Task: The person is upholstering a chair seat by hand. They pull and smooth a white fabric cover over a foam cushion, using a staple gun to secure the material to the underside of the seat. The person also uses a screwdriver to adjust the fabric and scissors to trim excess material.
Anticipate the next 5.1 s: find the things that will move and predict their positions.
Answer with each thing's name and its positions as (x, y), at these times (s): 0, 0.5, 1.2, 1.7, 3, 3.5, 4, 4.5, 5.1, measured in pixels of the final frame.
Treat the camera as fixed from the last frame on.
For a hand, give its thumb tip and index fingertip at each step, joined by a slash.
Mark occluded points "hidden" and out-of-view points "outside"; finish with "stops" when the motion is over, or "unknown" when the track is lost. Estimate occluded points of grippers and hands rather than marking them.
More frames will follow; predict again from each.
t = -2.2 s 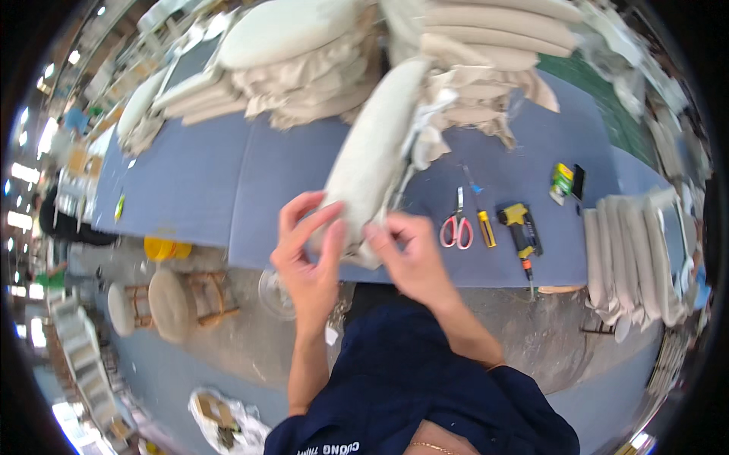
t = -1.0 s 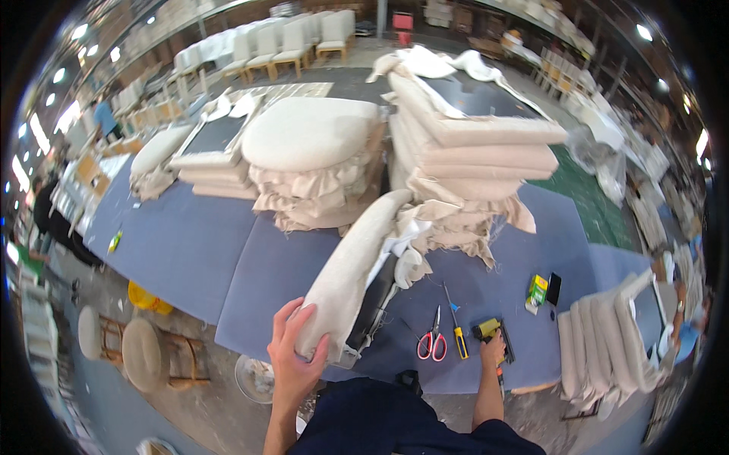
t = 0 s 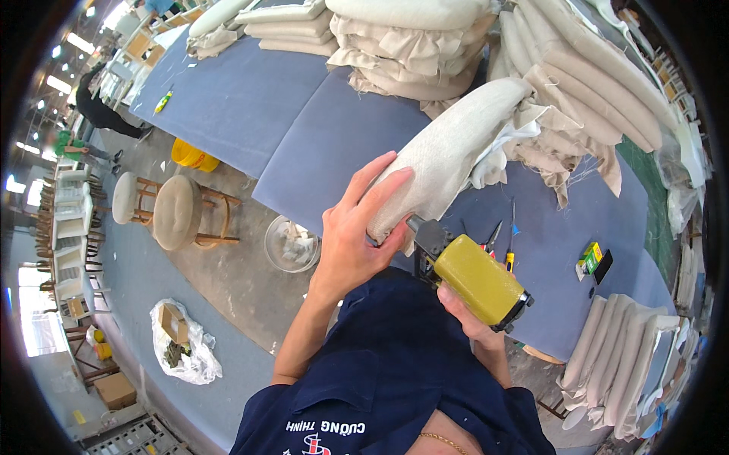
fabric-covered seat cushion: (450, 159) (455, 168) (472, 157) (439, 148) (440, 140) (420, 130) (438, 135) (447, 137) (430, 134)
yellow and black staple gun: (473, 279) (472, 292) (556, 253) (528, 194) (516, 144) (497, 179) (504, 167) (498, 167) (504, 207)
left hand: (389, 225)/(406, 174) (397, 239)/(412, 185) (443, 161)/(455, 110) (493, 88)/(485, 105) (422, 105)/(461, 64) (411, 72)/(407, 82) (403, 113)/(413, 74) (395, 131)/(433, 81) (401, 106)/(408, 91)
right hand: (436, 288)/(444, 265) (431, 304)/(438, 287) (491, 259)/(499, 247) (461, 207)/(474, 195) (440, 152)/(448, 136) (418, 181)/(429, 168) (421, 176)/(431, 162) (412, 179)/(427, 165) (412, 198)/(419, 184)

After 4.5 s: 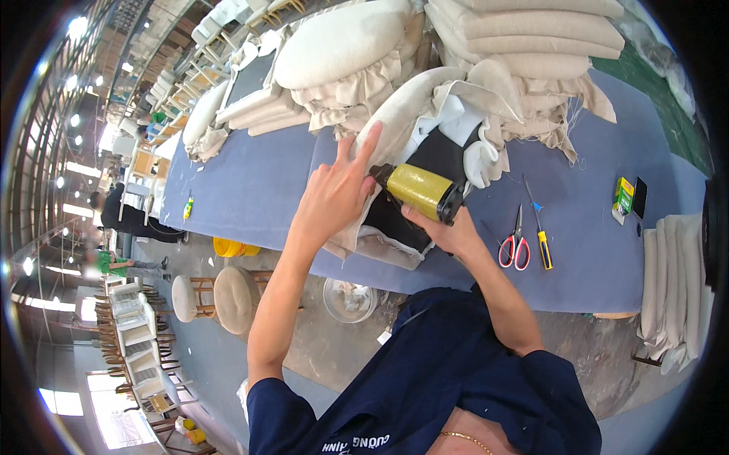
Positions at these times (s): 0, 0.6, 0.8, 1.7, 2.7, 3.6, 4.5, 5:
fabric-covered seat cushion: (410, 165) (391, 172) (394, 168) (403, 163) (405, 179) (452, 194) (501, 174) (488, 177)
yellow and black staple gun: (420, 191) (415, 227) (403, 230) (408, 250) (398, 269) (536, 235) (559, 245) (559, 245)
yellow-handled screwdriver: (542, 238) (542, 238) (542, 238) (542, 238) (542, 238) (542, 238) (538, 258) (535, 268)
left hand: (366, 181)/(373, 125) (352, 164)/(360, 142) (345, 181)/(342, 163) (351, 220)/(355, 171) (362, 251)/(370, 206) (438, 260)/(425, 224) (521, 213)/(501, 160) (549, 194)/(533, 143)
right hand: (400, 213)/(412, 194) (405, 231)/(409, 214) (398, 238)/(409, 221) (398, 265)/(401, 247) (406, 284)/(412, 265) (537, 251)/(547, 239) (532, 248)/(533, 239) (532, 262)/(535, 243)

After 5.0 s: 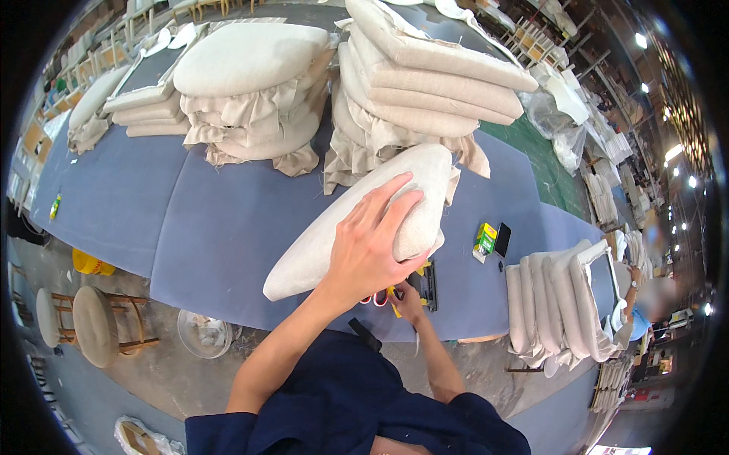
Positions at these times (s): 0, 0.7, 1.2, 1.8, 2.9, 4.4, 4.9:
fabric-covered seat cushion: (364, 222) (375, 226) (384, 225) (360, 207) (254, 233) (259, 257) (248, 258)
yellow-handled screwdriver: (394, 303) (522, 235) (554, 237) (465, 222) (379, 282) hidden hidden
red and white scissors: (375, 297) (375, 297) (375, 297) (375, 297) (375, 297) (375, 297) (409, 287)
left hand: (422, 240)/(415, 195) (420, 263)/(427, 213) (408, 266)/(426, 238) (355, 253)/(351, 220) (218, 211)/(210, 197) (210, 249)/(202, 273) (209, 255)/(204, 276)
right hand: (390, 297)/(393, 280) (553, 231)/(547, 210) (550, 219)/(543, 210) (451, 226)/(443, 227) (387, 279)/(393, 272) (378, 261)/(386, 249) (409, 242)/(403, 235)

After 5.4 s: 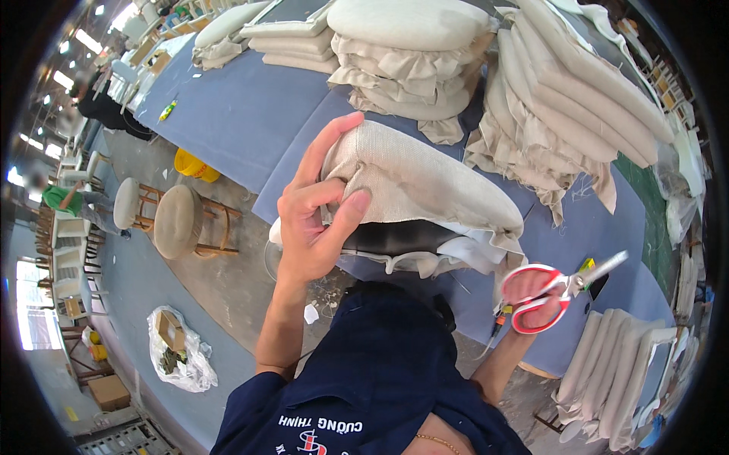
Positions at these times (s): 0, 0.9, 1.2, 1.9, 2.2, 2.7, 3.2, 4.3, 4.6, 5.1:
fabric-covered seat cushion: (412, 199) (422, 213) (420, 210) (431, 213) (435, 208) (392, 223) (398, 209) (443, 193) (463, 205) (473, 212)
red and white scissors: (552, 292) (446, 271) (448, 266) (440, 262) (443, 254) (533, 192) (505, 162) (554, 221) (431, 262) (396, 268)
small fabric scrap: hidden hidden hidden hidden (376, 235) (422, 228) (249, 253) hidden hidden hidden
left hand: (364, 196)/(344, 211) (380, 227)/(365, 231) (378, 222)/(367, 231) (390, 234)/(380, 233) (375, 231)/(359, 235) (409, 243)/(406, 240) (232, 249)/(229, 247) (390, 150)/(392, 134) (386, 149)/(389, 137) (398, 174)/(397, 153)
right hand: (557, 297)/(533, 293) (439, 288)/(428, 282) (434, 290)/(447, 283) (415, 281)/(440, 275) (421, 278)/(445, 277) (507, 205)/(522, 176) (497, 161)/(508, 138) (506, 205)/(511, 198) (432, 282)/(416, 289) (405, 282)/(384, 303)

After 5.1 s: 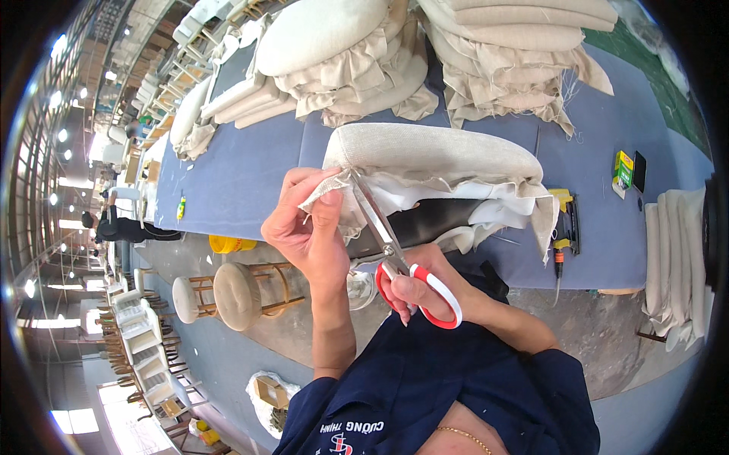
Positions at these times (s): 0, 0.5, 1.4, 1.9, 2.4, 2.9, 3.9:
fabric-covered seat cushion: (431, 182) (445, 185) (388, 212) (354, 231) (364, 200) (391, 155) (410, 110)
red and white scissors: (399, 264) (394, 267) (567, 196) (548, 191) (536, 188) stops
left hand: (337, 189)/(329, 170) (361, 188)/(350, 169) (390, 185)/(335, 131) (364, 229)/(316, 183) (392, 187)/(401, 141) (385, 162)/(406, 150) (389, 116)/(380, 111)
right hand: (393, 279)/(399, 302) (393, 287)/(389, 304) (467, 182)/(464, 193) (549, 133)/(544, 130) (442, 184)/(441, 154) (386, 192)/(410, 201) (379, 146)/(391, 122)

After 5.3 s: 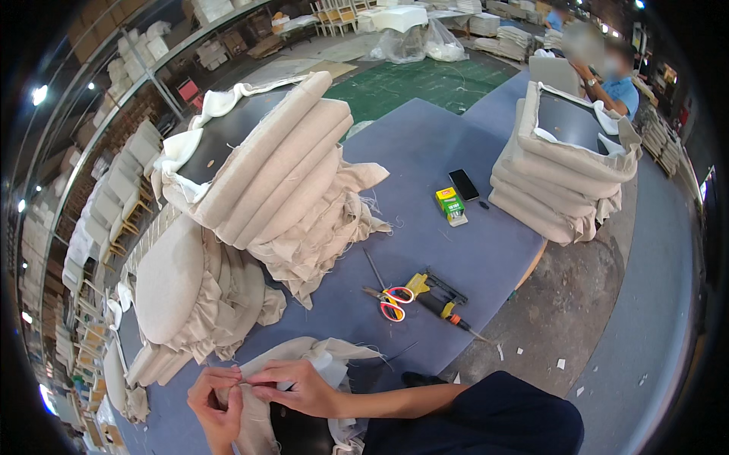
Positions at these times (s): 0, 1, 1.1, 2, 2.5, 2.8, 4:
fabric-covered seat cushion: (290, 398) (281, 384) (280, 385) (256, 422) (259, 437) (250, 430) (249, 376)
left hand: (238, 389)/(233, 383) (219, 368)/(214, 366) (219, 366)/(218, 368) (225, 352)/(228, 349) (231, 381)/(231, 369) (237, 379)/(231, 372) (249, 406)/(232, 383)
right hand: (259, 392)/(251, 378) (235, 381)/(239, 375) (235, 382)/(241, 375) (241, 351)/(240, 345) (247, 362)/(248, 359) (245, 370)/(246, 367) (248, 407)/(250, 395)

